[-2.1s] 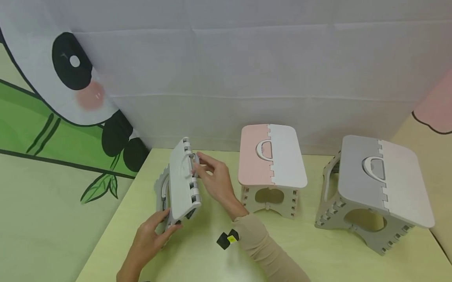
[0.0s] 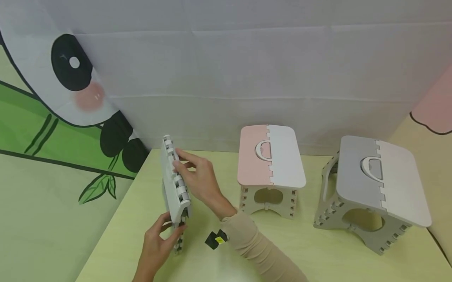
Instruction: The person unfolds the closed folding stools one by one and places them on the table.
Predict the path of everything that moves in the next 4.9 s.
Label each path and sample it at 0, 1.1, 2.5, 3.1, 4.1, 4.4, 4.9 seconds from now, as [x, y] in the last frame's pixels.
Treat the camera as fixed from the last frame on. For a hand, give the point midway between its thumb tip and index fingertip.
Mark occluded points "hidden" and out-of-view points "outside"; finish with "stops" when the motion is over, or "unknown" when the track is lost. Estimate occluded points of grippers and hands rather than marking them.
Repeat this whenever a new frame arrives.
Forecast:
small grey and white folding stool: [175, 188] [169, 191] [166, 193] stops
right hand: [168, 157] [154, 160] [142, 166] [144, 166] [147, 170] [151, 171] [160, 179]

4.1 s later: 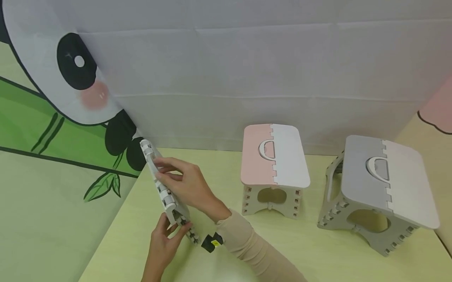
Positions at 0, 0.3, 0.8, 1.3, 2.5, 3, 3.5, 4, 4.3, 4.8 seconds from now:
right hand: [151, 169] [155, 170] [164, 178] [171, 187] [182, 201] [184, 208] [183, 214] [182, 218] [180, 220] [178, 220]

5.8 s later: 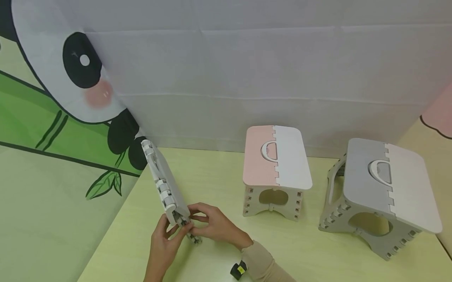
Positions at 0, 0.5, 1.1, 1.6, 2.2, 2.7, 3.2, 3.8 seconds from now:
right hand: [180, 219] [182, 219] [182, 219] [185, 217] [186, 216] [189, 215] stops

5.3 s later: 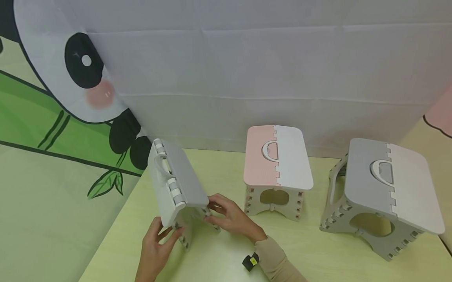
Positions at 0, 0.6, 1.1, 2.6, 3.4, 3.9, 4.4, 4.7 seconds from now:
left hand: [173, 222] [171, 221] [169, 222] [168, 222] [170, 221] [167, 222] [162, 221] [158, 220]
right hand: [197, 211] [198, 210] [198, 210] [201, 209] [202, 207] [202, 205] [203, 201] [205, 197]

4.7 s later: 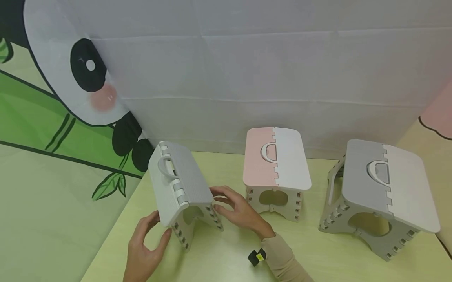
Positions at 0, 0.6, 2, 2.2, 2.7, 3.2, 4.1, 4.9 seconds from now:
left hand: [161, 219] [154, 219] [166, 212] [168, 212] [168, 212] [167, 214] [167, 215] [167, 211]
right hand: [205, 198] [206, 192] [195, 196] [192, 198] stops

